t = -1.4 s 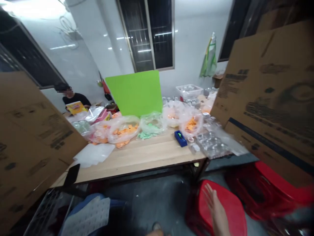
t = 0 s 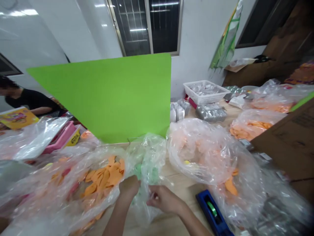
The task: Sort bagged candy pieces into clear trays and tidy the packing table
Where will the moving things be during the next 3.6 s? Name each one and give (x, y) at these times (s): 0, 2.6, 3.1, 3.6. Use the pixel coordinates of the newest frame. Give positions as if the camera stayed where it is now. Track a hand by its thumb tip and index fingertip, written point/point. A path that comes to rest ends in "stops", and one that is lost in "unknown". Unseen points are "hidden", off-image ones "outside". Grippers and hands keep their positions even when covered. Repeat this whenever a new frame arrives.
plastic bag of green candy: (146, 172) (153, 159) stops
open plastic bag of orange candy: (235, 184) (221, 163) (209, 163) (208, 161)
left hand: (143, 180)/(140, 181) (204, 149)/(205, 145) (177, 158)/(176, 155) (200, 136)/(198, 139)
right hand: (150, 201)/(147, 198) (259, 173)/(256, 172) (255, 175)/(252, 171) (227, 141)/(226, 141)

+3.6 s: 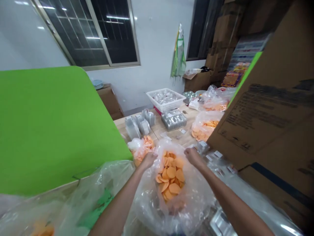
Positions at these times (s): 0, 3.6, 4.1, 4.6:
left hand: (159, 154)/(157, 158) (156, 144)/(154, 138) unknown
right hand: (185, 152)/(184, 152) (207, 123)/(208, 124) (184, 124)/(181, 130) (169, 131)/(155, 133)

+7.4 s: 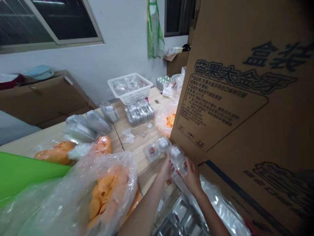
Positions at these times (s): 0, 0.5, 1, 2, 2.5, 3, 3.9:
clear labeled clamshell tray: (179, 162) (178, 167) (161, 148) hidden hidden hidden hidden
clear labeled clamshell tray: hidden hidden (156, 195) (152, 148) (153, 155) (153, 152) (147, 156)
clear labeled clamshell tray: hidden hidden hidden hidden (154, 197) (154, 197) (149, 188)
right hand: (180, 169)/(187, 157) (182, 169)/(184, 163) (163, 145)/(163, 144) (163, 144)/(166, 138) (159, 153)/(163, 147) unknown

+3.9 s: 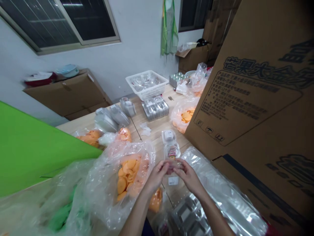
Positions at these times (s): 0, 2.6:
right hand: (176, 169)/(176, 160) (172, 140)/(174, 142)

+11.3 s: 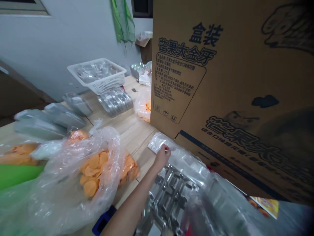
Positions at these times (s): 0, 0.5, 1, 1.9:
left hand: (169, 152)/(169, 150) outside unknown

